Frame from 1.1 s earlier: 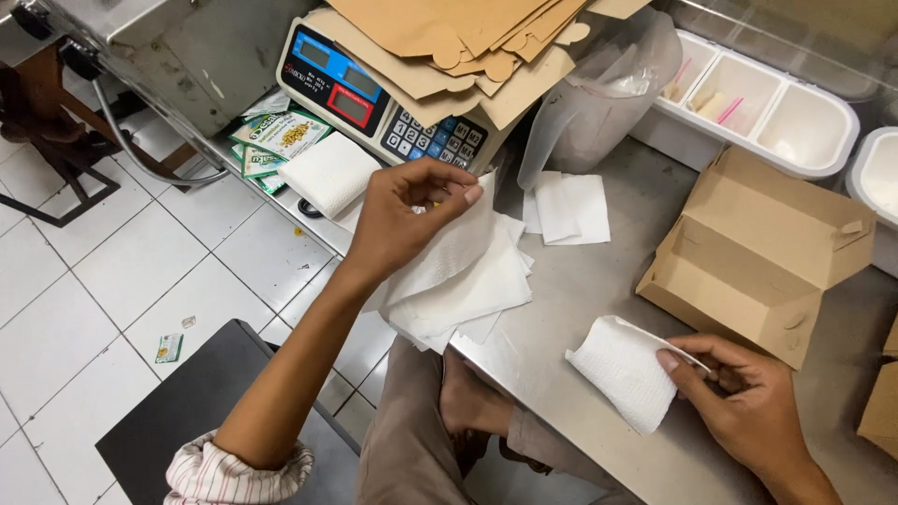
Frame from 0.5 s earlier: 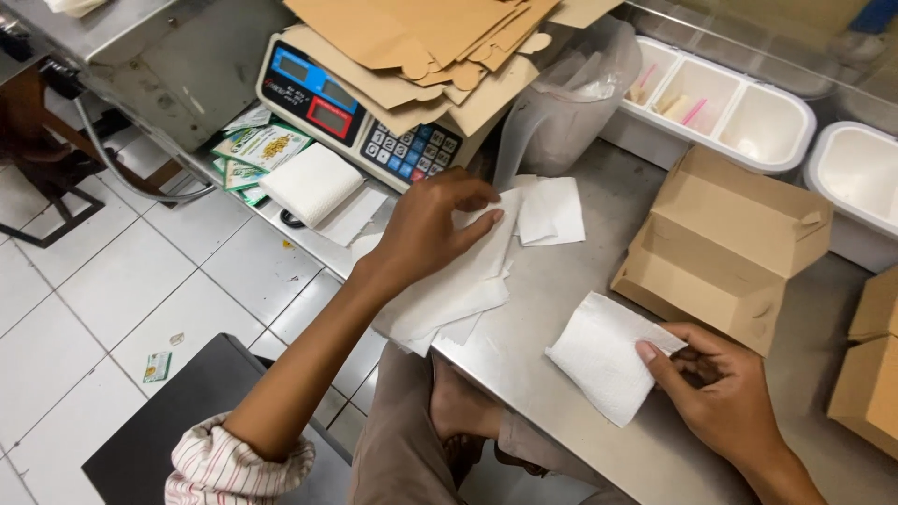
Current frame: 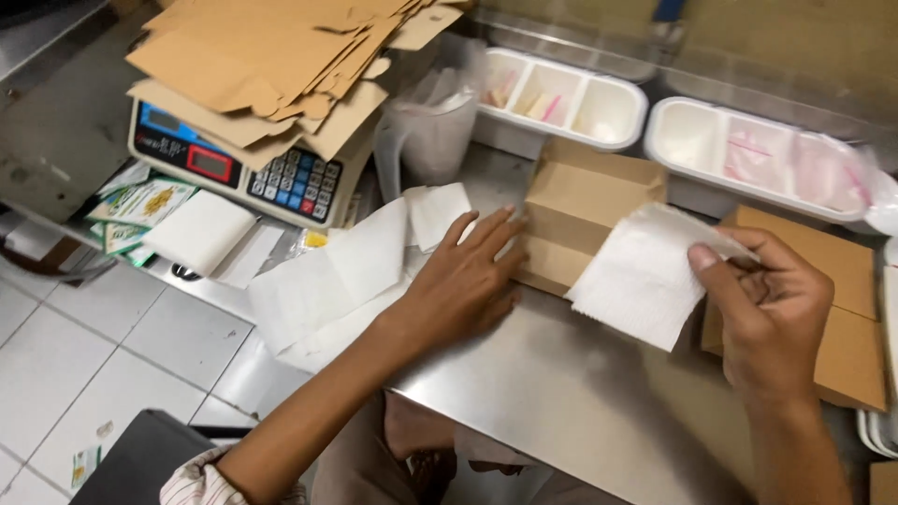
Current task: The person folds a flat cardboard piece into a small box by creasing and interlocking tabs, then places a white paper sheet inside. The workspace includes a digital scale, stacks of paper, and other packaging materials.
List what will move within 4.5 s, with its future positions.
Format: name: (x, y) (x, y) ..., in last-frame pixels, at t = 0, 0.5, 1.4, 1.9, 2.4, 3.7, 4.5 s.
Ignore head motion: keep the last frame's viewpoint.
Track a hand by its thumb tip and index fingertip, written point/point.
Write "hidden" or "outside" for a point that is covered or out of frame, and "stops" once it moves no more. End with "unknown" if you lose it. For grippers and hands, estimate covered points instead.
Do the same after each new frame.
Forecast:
open brown cardboard clamshell box: (586, 219) (550, 306) (540, 312) (537, 294) (537, 294) (524, 322) (528, 330)
folded white paper napkin: (648, 275) (629, 302) (617, 311) (629, 342) (699, 396) (607, 411) (587, 376)
left hand: (516, 294)/(523, 258) (575, 417)/(614, 401) (563, 412)/(585, 415) (556, 421)/(552, 376) (656, 382)/(662, 353) (500, 387)/(520, 399) (523, 425)/(530, 425)
right hand: (699, 251)/(704, 236) (659, 278)/(660, 265) (638, 295)/(643, 271) (679, 331)/(656, 320) (766, 392)/(743, 401) (634, 377)/(635, 359) (614, 351)/(607, 336)

